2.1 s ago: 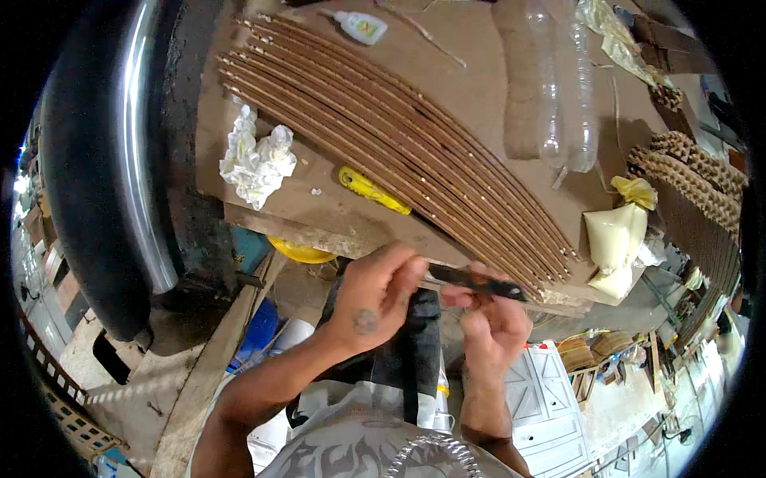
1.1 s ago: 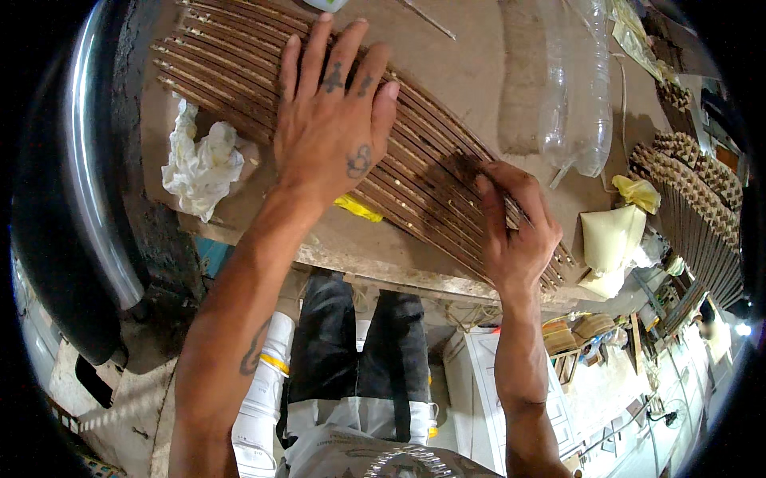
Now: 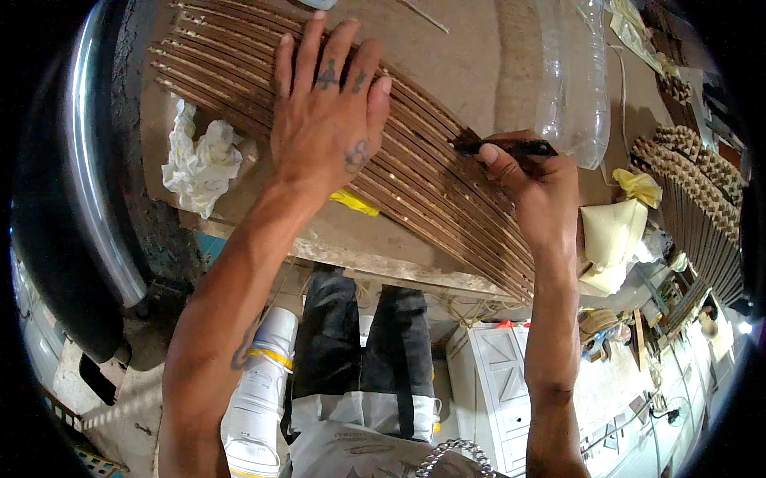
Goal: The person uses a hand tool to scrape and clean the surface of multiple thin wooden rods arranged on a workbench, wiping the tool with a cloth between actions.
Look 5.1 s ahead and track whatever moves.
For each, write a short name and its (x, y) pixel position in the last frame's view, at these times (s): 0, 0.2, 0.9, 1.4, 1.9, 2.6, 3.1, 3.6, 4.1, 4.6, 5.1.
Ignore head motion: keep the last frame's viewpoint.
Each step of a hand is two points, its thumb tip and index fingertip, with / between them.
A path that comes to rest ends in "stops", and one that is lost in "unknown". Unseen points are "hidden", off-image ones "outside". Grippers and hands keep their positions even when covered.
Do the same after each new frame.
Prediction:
dark flat metal scraper blade: (505, 147) (504, 139) (530, 223) (443, 196) (246, 175) (342, 265) (496, 244) (506, 261) (510, 271) (418, 295) (259, 228)
crumpled white cloth: (200, 163) (200, 163) (200, 163) (200, 163) (209, 148) (202, 159) stops
left hand: (381, 82)/(373, 44) (382, 81)/(376, 46) (388, 81)/(378, 45) (263, 126)/(258, 93) (206, 170)/(191, 157) (196, 167)/(180, 151) (469, 232)/(465, 197) (478, 260)/(477, 225) (356, 238)/(338, 202) (343, 258)/(313, 224) (206, 211)/(214, 202)
right hand: (485, 150)/(485, 152) (488, 147)/(485, 148) (527, 217)/(516, 198) (437, 197)/(429, 178) (244, 191)/(245, 160) (339, 260)/(339, 239) (515, 259)/(509, 246) (515, 276)/(510, 257) (474, 301)/(513, 270) (415, 305)/(422, 285) (262, 236)/(255, 214)

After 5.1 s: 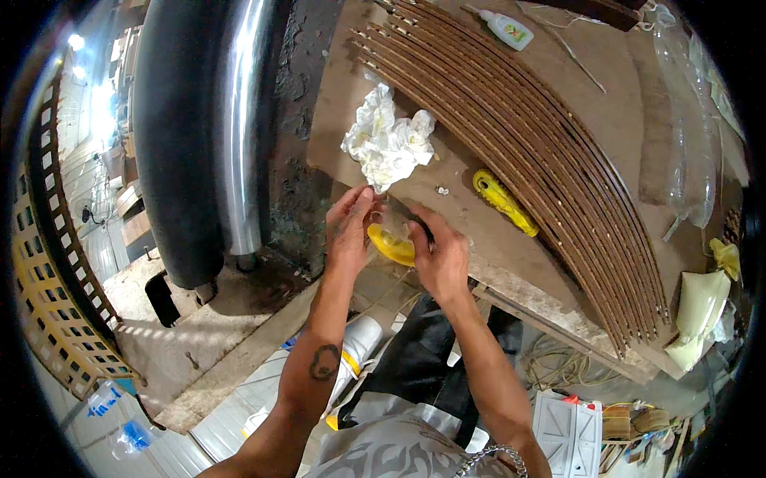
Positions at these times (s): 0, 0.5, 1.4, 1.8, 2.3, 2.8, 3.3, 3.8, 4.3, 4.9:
dark flat metal scraper blade: (415, 221) (429, 207) (426, 221) (525, 316) (661, 225) (653, 197) (627, 239) (632, 211) (633, 194) (632, 208)
crumpled white cloth: (387, 141) (387, 141) (404, 144) (370, 127) (386, 138) (411, 147) stops
left hand: (364, 192)/(371, 188) (371, 178)/(383, 183) (403, 186)/(395, 188) (376, 163)/(378, 173) (387, 161)/(377, 173) (552, 74)/(539, 46) (544, 72)/(534, 56) (544, 71)/(537, 60) (544, 71)/(535, 58) (544, 72)/(535, 65)
right hand: (416, 229)/(416, 208) (425, 212)/(422, 193) (426, 227)/(421, 211) (519, 337)/(542, 297) (660, 223)/(659, 212) (645, 189)/(649, 187) (612, 227)/(622, 214) (620, 208)/(620, 201) (629, 189)/(622, 189) (634, 202)/(626, 202)

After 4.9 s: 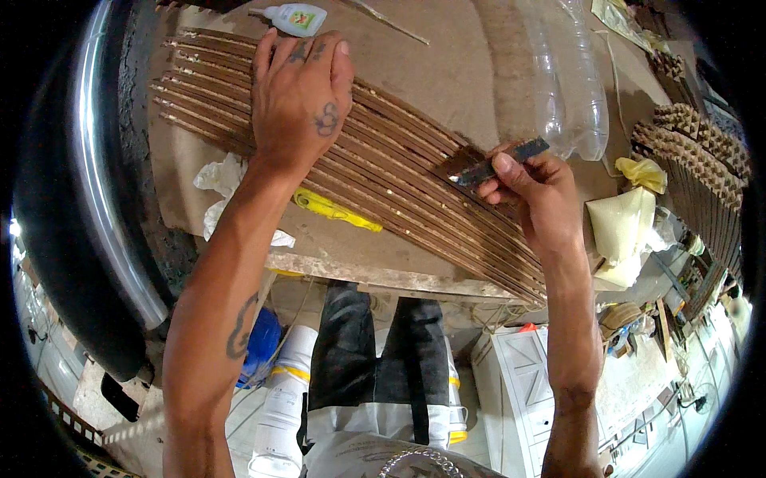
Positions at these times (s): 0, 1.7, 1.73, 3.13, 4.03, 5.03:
dark flat metal scraper blade: (499, 163) (263, 200) (266, 200) (517, 228) (496, 205) (495, 183)
crumpled white cloth: (223, 192) (243, 178) (245, 177) (242, 194) stops
left hand: (346, 49)/(340, 42) (263, 215)/(239, 172) (264, 213)/(241, 171) (373, 99)/(351, 65) (377, 110)/(357, 74) (377, 111)/(356, 73)
right hand: (499, 156)/(490, 157) (276, 229)/(264, 195) (281, 230)/(269, 195) (503, 224)/(518, 221) (476, 200)/(487, 189) (482, 192)/(487, 172)

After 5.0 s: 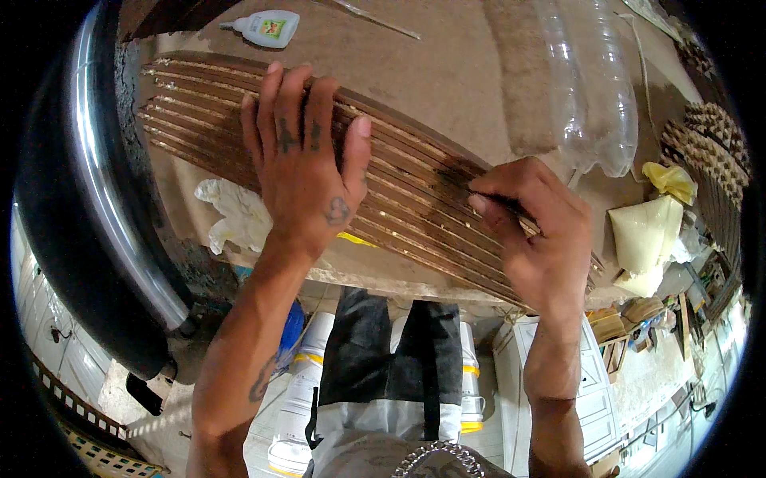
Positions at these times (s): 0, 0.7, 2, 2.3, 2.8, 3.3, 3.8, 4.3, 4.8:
dark flat metal scraper blade: (497, 203) (546, 207) (507, 245) (517, 224) (518, 215) (521, 216) (525, 252) (351, 308) (284, 236)
left hand: (362, 123)/(334, 84) (357, 115)/(331, 77) (357, 111)/(330, 74) (360, 109)/(330, 73) (358, 108)/(328, 72) (359, 109)/(331, 73) (367, 110)/(338, 72) (209, 268)/(199, 251) (276, 250)/(239, 216)
right hand: (482, 212)/(486, 192) (519, 216)/(519, 205) (493, 244)/(500, 228) (495, 227)/(497, 218) (497, 216)/(494, 216) (502, 217)/(498, 217) (523, 247)/(513, 248) (358, 318)/(346, 290) (289, 261)/(270, 232)

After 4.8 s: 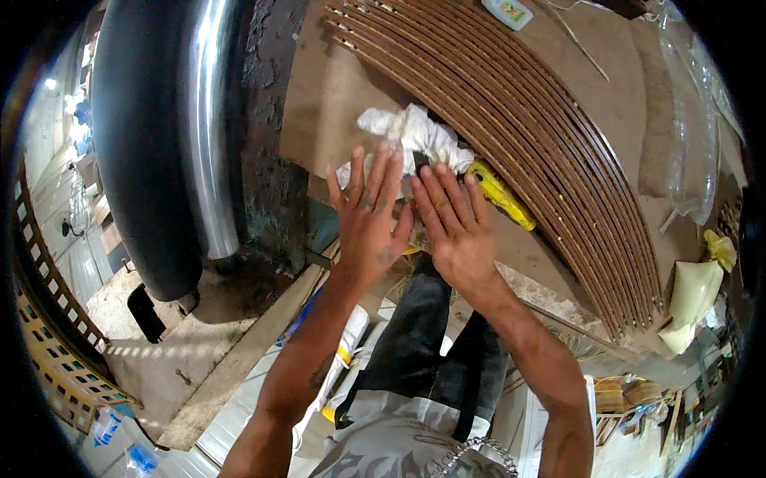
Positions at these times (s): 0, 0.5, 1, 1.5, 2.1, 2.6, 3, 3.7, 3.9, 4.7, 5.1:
dark flat metal scraper blade: (433, 191) (464, 247) (605, 289) (650, 267) (634, 265) (634, 254) (639, 226) (612, 286) (548, 271) (445, 202) (472, 231)
crumpled white cloth: (407, 146) (419, 158) stops
left hand: (406, 205)/(395, 153) (402, 198)/(408, 139) (561, 149)/(555, 134) (577, 130)/(570, 97) (576, 129)/(568, 97) (574, 130)/(568, 99) (575, 127)/(570, 99) (568, 124)/(566, 86) (455, 162)/(439, 109) (407, 173)/(414, 117) (396, 174)/(403, 121)
right hand: (426, 219)/(421, 182) (460, 278)/(457, 243) (616, 295)/(617, 288) (637, 256)/(645, 247) (621, 253)/(630, 240) (622, 246)/(627, 236) (638, 217)/(628, 222) (627, 284)/(606, 273) (535, 284)/(534, 248) (445, 241)/(444, 199) (479, 237)/(471, 228)

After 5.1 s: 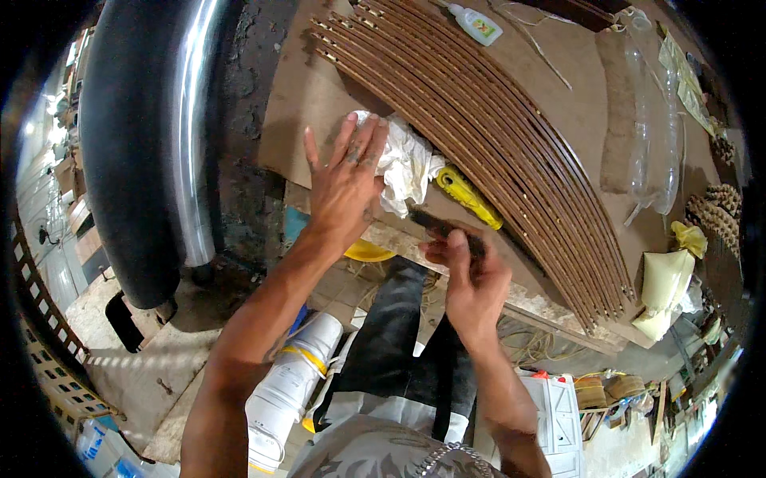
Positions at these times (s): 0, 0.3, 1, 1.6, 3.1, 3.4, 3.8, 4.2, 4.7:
dark flat metal scraper blade: (446, 231) (447, 213) (505, 283) (555, 313) (573, 254) (583, 237) (585, 214) (602, 252) (552, 266)
left hand: (374, 181)/(381, 130) (383, 178)/(387, 128) (496, 269)/(490, 264) (535, 289)/(518, 289) (518, 104)/(515, 68) (515, 105)/(511, 71) (515, 104)/(516, 73) (518, 105)/(518, 71) (514, 105)/(513, 76)
right hand: (453, 235)/(445, 228) (450, 213)/(443, 219) (536, 293)/(520, 303) (566, 309)/(543, 299) (561, 249)/(571, 238) (568, 233)/(568, 231) (577, 212)/(571, 227) (600, 250)/(589, 241) (541, 271)/(549, 257)

